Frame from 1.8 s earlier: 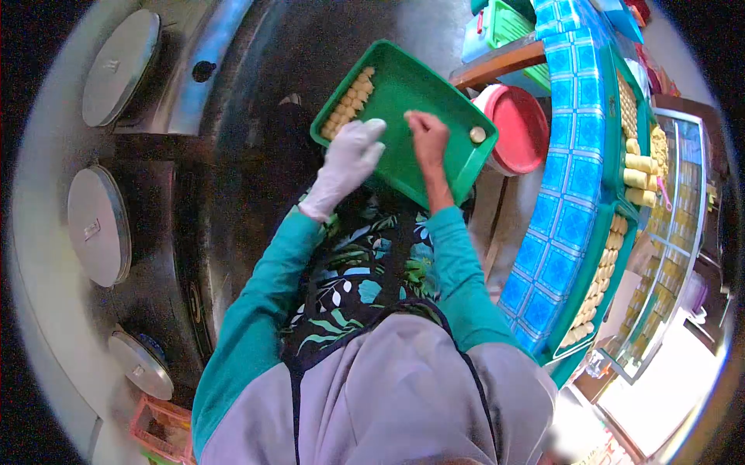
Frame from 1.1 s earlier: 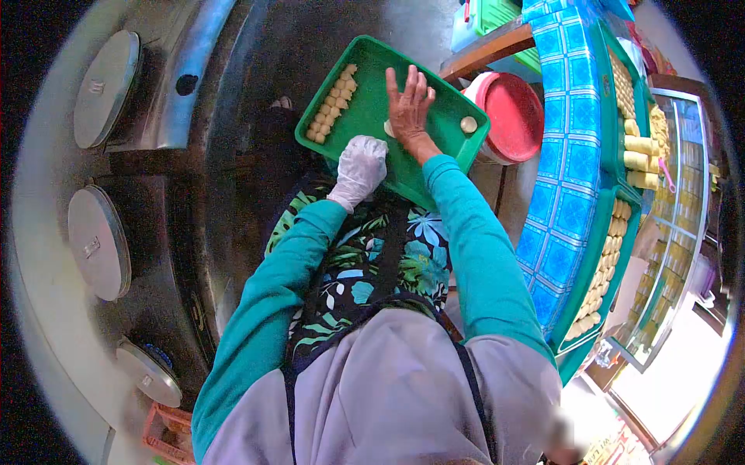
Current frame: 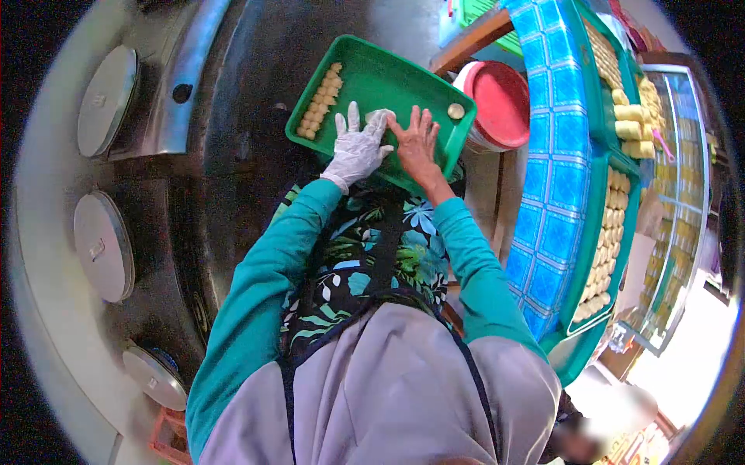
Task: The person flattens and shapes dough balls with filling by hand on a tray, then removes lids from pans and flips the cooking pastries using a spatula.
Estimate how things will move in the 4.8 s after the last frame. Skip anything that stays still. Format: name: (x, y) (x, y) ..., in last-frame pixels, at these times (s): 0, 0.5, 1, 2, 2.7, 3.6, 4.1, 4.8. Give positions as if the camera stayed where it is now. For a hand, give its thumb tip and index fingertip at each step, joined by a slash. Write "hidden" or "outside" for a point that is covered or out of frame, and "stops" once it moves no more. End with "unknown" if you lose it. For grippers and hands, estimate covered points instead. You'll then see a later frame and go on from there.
yellow filling disc: hidden hidden hidden hidden (401, 111) (385, 119) stops
left hand: (389, 150)/(387, 113) (391, 143)/(394, 112) (400, 140)/(400, 107) (398, 139)/(396, 104) (382, 145)/(379, 115) (374, 118)/(365, 120) stops
right hand: (407, 136)/(390, 117) (406, 126)/(394, 112) (638, 77)/(642, 69) (637, 48)/(639, 34) (397, 115)/(398, 97) (389, 118)/(392, 111) (384, 119)/(389, 117) (384, 120)/(390, 117)

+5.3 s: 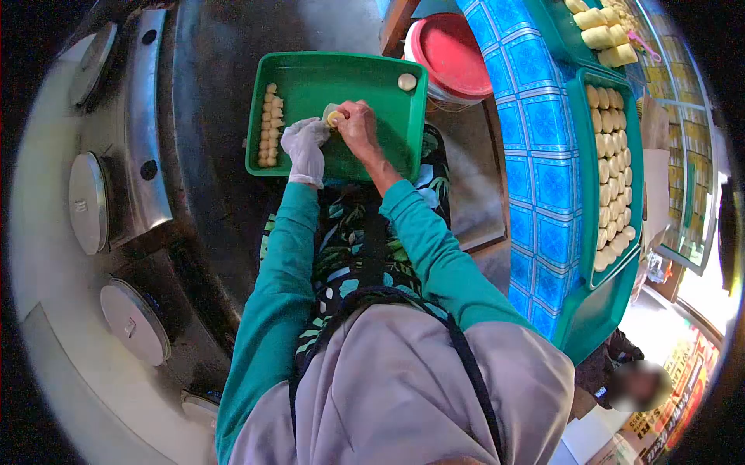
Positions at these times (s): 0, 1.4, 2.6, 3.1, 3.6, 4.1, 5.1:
pale dough piece: (329, 114) (342, 121) (397, 164) (384, 163) (368, 148) (349, 138) (334, 131)
yellow filling disc: (333, 117) (337, 122) (391, 159) (380, 164) (345, 158) (325, 166) (255, 177)
left hand: (318, 120)/(316, 119) (334, 117)/(333, 106) (380, 153)/(390, 141) (365, 156)/(376, 147) (339, 151)/(355, 136) (322, 151)/(340, 139) (250, 181)/(255, 157)
right hand: (337, 119)/(338, 115) (361, 108)/(359, 106) (411, 161)/(409, 148) (390, 154)/(386, 154) (388, 133)/(382, 134) (365, 114)/(361, 115) (340, 153)/(337, 153)

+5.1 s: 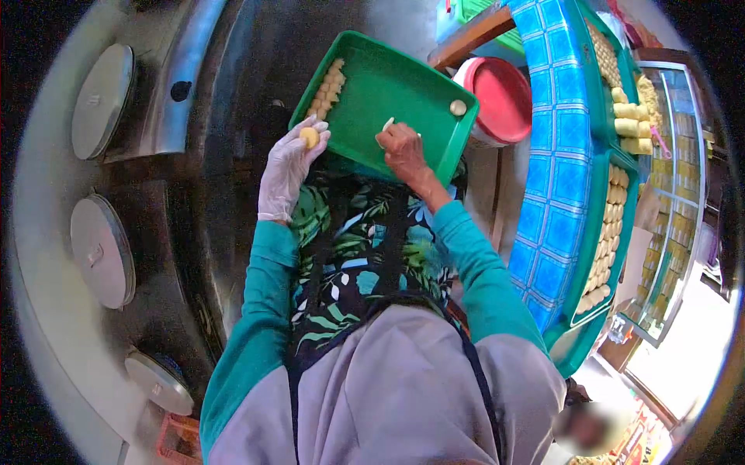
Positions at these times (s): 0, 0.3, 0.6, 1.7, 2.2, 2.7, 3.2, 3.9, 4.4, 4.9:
pale dough piece: (388, 126) (381, 144) (382, 141) (394, 116) (391, 116) (386, 108) (391, 99) (381, 105) (378, 99) (376, 112)
right hand: (385, 148)/(383, 146) (385, 143)/(383, 139) (392, 132)/(389, 128) (394, 108)/(401, 108) (389, 106)/(390, 99) (389, 100)/(385, 95) (393, 92)/(401, 90) (383, 111)/(385, 106) (371, 119)/(367, 113) (379, 72)/(366, 50)

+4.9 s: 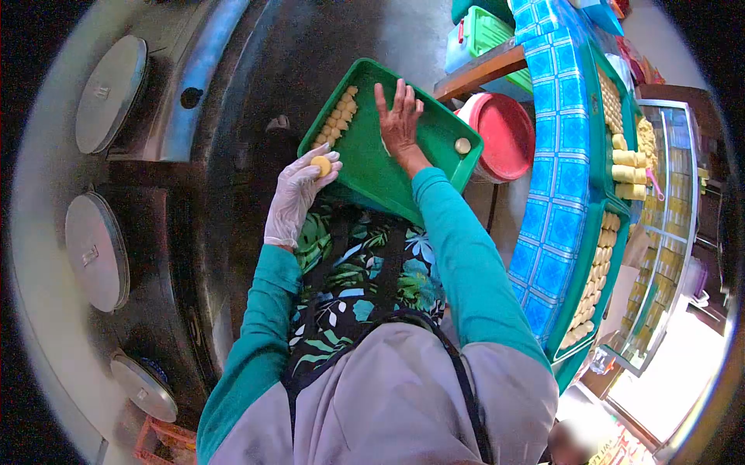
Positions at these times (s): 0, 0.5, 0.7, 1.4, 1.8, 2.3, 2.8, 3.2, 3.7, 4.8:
yellow filling disc: (320, 166) (318, 166) (315, 168) (389, 151) (411, 150) (421, 153) (407, 143) (406, 142) (390, 141) hidden
left hand: (320, 164)/(326, 146) (317, 170)/(322, 150) (315, 170)/(322, 149) (386, 158)/(386, 140) (389, 156)/(387, 124) (373, 135)/(373, 118) (386, 137)/(376, 135) (384, 137)/(377, 138) (382, 131)/(376, 129) (398, 146)/(403, 126)
right hand: (392, 105)/(383, 82) (384, 105)/(373, 83) (386, 100)/(378, 76) (391, 162)/(388, 155) (416, 156)/(414, 151) (424, 155)/(423, 153) (412, 144)/(414, 142) (407, 143)/(411, 141) (394, 139)/(396, 135) (399, 144)/(400, 134)

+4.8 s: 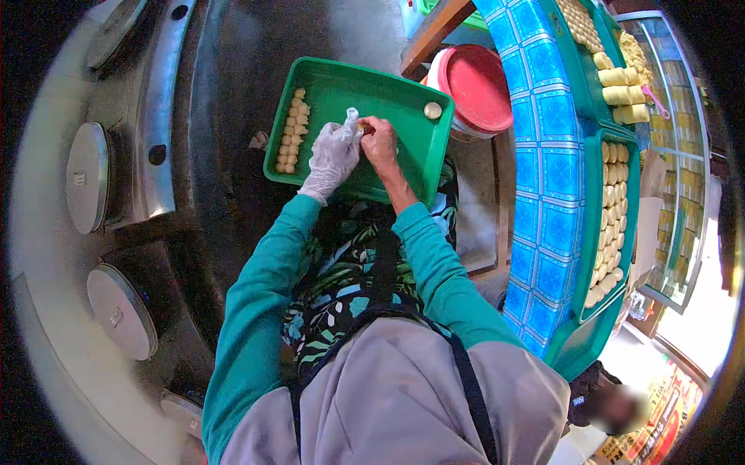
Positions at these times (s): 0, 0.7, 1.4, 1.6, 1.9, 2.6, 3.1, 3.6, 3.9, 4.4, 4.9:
pale dough piece: hidden (357, 129) (365, 156) (368, 157) (353, 142) (377, 172) (374, 178) (375, 178) (378, 177) (384, 165) (397, 176)
yellow filling disc: hidden (359, 135) (360, 152) (363, 156) (359, 145) (376, 172) (368, 178) (373, 179) (376, 177) hidden hidden
left hand: (358, 134)/(355, 113) (353, 130)/(356, 131) (352, 150)/(358, 143) (358, 154)/(364, 147) (354, 144)/(355, 137) (368, 163)/(379, 160) (371, 160)/(373, 155) (373, 162)/(379, 151) (374, 159)/(381, 151) (373, 161)/(385, 152) (391, 173)/(395, 164)
right hand: (361, 130)/(359, 120) (365, 134)/(359, 125) (375, 142)/(369, 143) (375, 146)/(370, 149) (369, 152)/(371, 145) (383, 157)/(374, 153) (383, 175)/(386, 156) (390, 167)/(388, 159) (391, 171)/(387, 161) (407, 151)/(386, 148) (403, 169)/(397, 162)

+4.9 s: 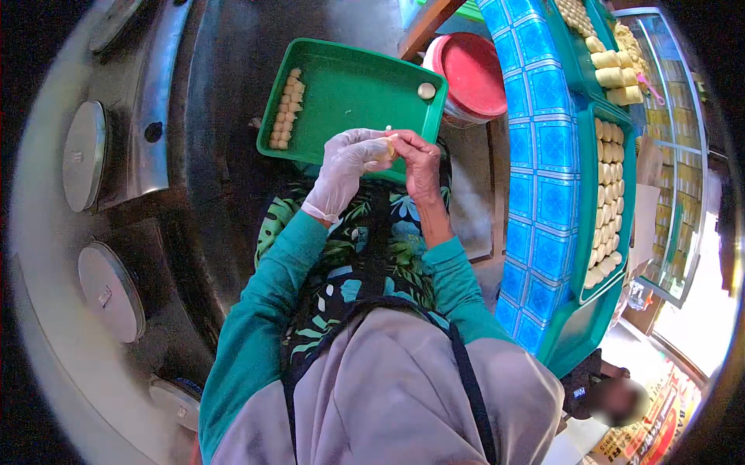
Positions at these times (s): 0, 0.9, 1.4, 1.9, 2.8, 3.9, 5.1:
pale dough piece: (389, 146) (394, 145) (393, 146) (389, 153) (398, 150) (387, 140) (424, 124)
left hand: (383, 143)/(387, 135) (390, 138)/(395, 129) (391, 139)/(391, 131) (382, 133)/(393, 128) (394, 137)/(404, 130) (396, 135)/(397, 119) (412, 111)/(416, 111)
right hand: (395, 140)/(389, 134) (406, 147)/(407, 135) (400, 147)/(399, 138) (400, 146)/(400, 136) (389, 161)/(415, 123) (397, 165)/(422, 137) (416, 136)/(435, 108)

